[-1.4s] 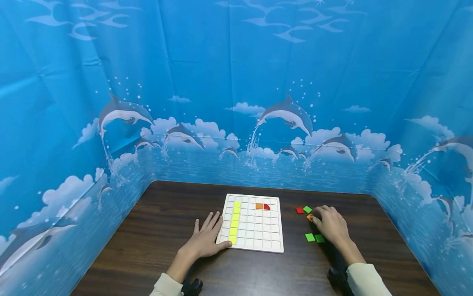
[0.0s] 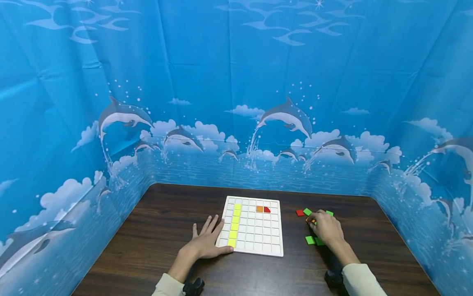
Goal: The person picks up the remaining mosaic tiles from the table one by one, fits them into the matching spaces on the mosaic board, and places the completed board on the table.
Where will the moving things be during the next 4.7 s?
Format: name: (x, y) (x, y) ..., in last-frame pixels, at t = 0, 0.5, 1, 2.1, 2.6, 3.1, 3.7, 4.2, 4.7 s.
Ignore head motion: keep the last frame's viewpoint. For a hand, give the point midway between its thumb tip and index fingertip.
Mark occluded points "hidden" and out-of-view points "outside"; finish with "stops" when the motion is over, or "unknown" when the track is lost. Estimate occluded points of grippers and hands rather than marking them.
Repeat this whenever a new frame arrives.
orange square tile: (313, 221) (301, 216) (281, 211) (255, 209) stops
right hand: (303, 224) (296, 220) (276, 216) (249, 211) (247, 211) (246, 211) (247, 212) (256, 213) (276, 215)

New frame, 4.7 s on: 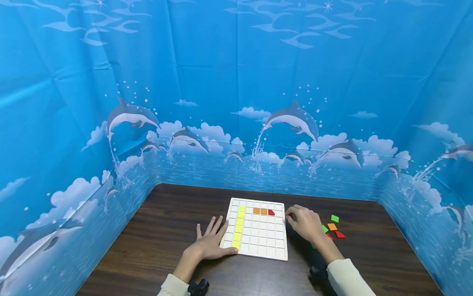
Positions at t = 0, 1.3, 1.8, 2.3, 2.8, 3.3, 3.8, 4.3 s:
orange square tile: (332, 226) (332, 226) (332, 226) (331, 226) (332, 226) (332, 226) (328, 225) (315, 222)
right hand: (281, 218) (326, 224) (331, 227) (326, 230) (326, 230) (328, 232) (323, 230) (310, 227)

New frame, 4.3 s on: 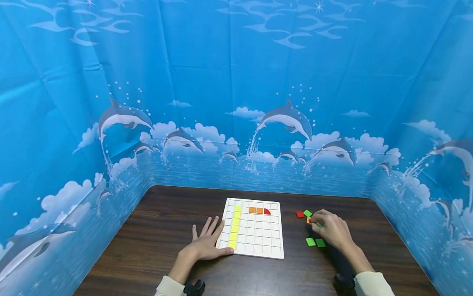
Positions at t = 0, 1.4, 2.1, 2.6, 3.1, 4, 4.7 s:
orange square tile: (310, 220) (269, 219) stops
right hand: (305, 225) (265, 221) (261, 221) (262, 221) (265, 222) (293, 225) (322, 231)

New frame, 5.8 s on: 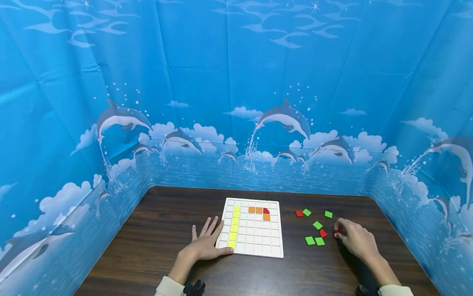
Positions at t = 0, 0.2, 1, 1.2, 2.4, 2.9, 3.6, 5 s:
red quarter-circle tile: (336, 232) (336, 232) (322, 227) (311, 225) (271, 222) (266, 223) stops
right hand: (330, 235) (329, 233) (315, 227) (306, 225) (268, 221) (262, 223) (261, 226) (295, 213)

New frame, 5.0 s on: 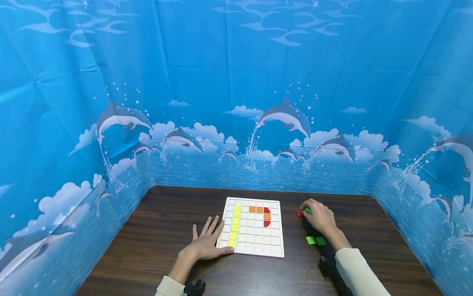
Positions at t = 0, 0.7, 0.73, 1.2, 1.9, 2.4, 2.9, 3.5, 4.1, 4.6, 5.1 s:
red square tile: (299, 213) (299, 213) (299, 213) (300, 215) (293, 212) (286, 212) (273, 213) (261, 217) (259, 222) stops
right hand: (296, 213) (296, 216) (296, 217) (294, 217) (287, 215) (281, 216) (269, 217) (256, 221) (254, 226) stops

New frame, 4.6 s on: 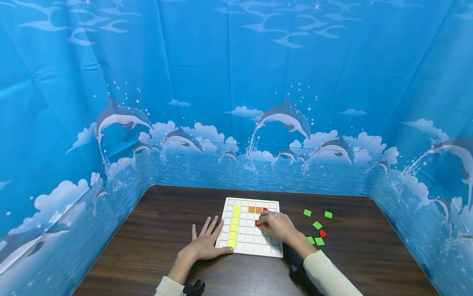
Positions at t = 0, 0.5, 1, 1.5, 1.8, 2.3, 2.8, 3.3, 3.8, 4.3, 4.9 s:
red square tile: (323, 234) (323, 234) (323, 234) (323, 234) (323, 234) (322, 233) (325, 237) (324, 235) (319, 231) (308, 227) (287, 223)
right hand: (254, 228) (256, 228) (268, 228) (290, 229) (305, 230) (316, 234) (320, 240) (319, 238) (315, 234) (303, 230) (283, 227)

